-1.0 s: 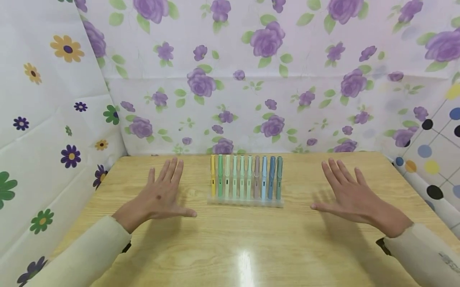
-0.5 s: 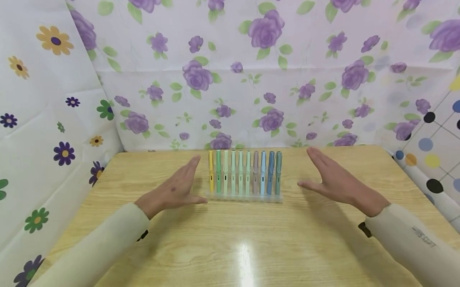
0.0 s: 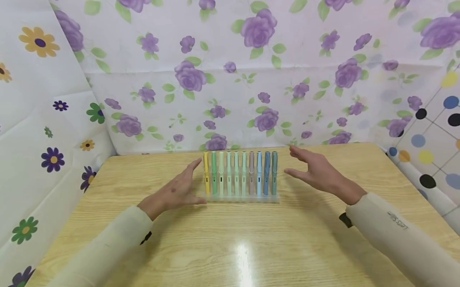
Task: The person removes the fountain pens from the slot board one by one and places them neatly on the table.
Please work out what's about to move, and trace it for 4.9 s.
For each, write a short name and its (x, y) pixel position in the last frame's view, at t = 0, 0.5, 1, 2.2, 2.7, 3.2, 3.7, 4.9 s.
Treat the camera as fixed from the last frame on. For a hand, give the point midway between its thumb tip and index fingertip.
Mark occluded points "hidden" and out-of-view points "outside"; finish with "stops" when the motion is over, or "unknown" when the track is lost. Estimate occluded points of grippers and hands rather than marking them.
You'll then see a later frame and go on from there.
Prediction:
gray-green fountain pen: (275, 173) (275, 173) (273, 171) (274, 170) (282, 167) (287, 174) (289, 180) (289, 185)
right hand: (284, 157) (276, 154) (270, 151) (269, 149) (278, 145) (282, 151) (284, 157) (281, 166)

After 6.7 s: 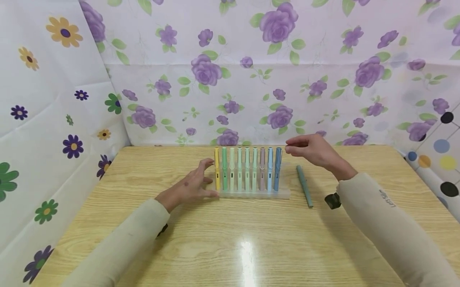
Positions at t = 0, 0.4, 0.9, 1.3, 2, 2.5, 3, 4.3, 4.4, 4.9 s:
dark blue fountain pen: (277, 169) (277, 169) (278, 169) (285, 167) (308, 172) (314, 177) (313, 183) (311, 187) stops
right hand: (282, 146) (276, 149) (274, 149) (283, 143) (300, 147) (304, 152) (303, 158) (300, 164) (300, 164) (302, 156)

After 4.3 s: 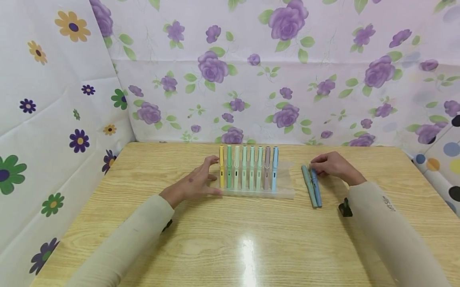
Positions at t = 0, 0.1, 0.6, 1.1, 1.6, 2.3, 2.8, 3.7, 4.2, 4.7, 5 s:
light blue fountain pen: (275, 169) (275, 169) (275, 169) (275, 169) (275, 169) (275, 169) (275, 169) (287, 165) (300, 168) (311, 172) (316, 174)
right hand: (305, 164) (306, 164) (307, 156) (301, 148) (289, 144) (275, 147) (271, 149) (285, 141) (296, 142) (305, 146) (308, 148)

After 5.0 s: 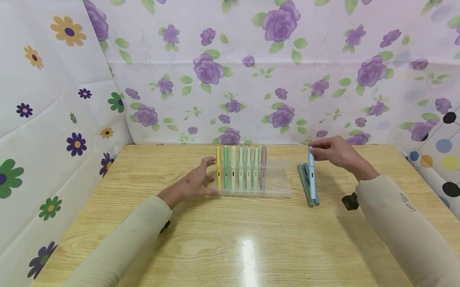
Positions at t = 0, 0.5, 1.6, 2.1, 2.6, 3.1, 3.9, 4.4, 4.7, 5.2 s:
light blue fountain pen: (312, 173) (318, 176) (316, 183) stops
right hand: (304, 148) (309, 152) (307, 160) (307, 162) (308, 162) (309, 167) (304, 151) (291, 145) (283, 146) (270, 147)

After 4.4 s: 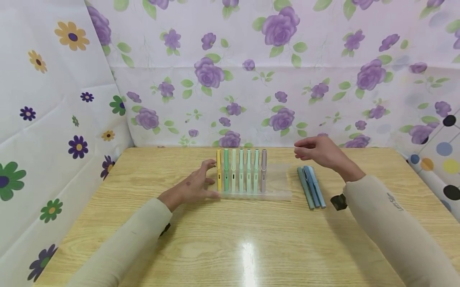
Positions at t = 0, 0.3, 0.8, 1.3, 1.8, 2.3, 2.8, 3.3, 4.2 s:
mauve fountain pen: (264, 171) (264, 171) (264, 171) (263, 171) (265, 168) (275, 168) (293, 168) (309, 171) (323, 178)
right hand: (291, 148) (283, 149) (270, 150) (261, 151) (263, 149) (273, 144) (289, 143) (304, 146) (314, 153)

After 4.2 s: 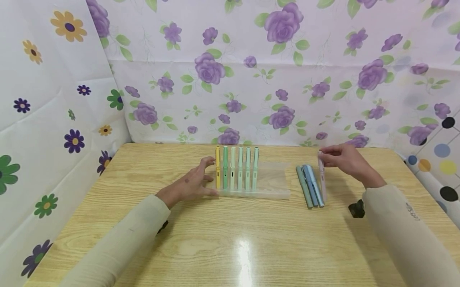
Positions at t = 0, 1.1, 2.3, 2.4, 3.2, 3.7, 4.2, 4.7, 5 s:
right hand: (314, 153) (312, 162) (315, 164) (315, 162) (285, 148) (274, 146) (266, 144) (257, 146) (254, 148)

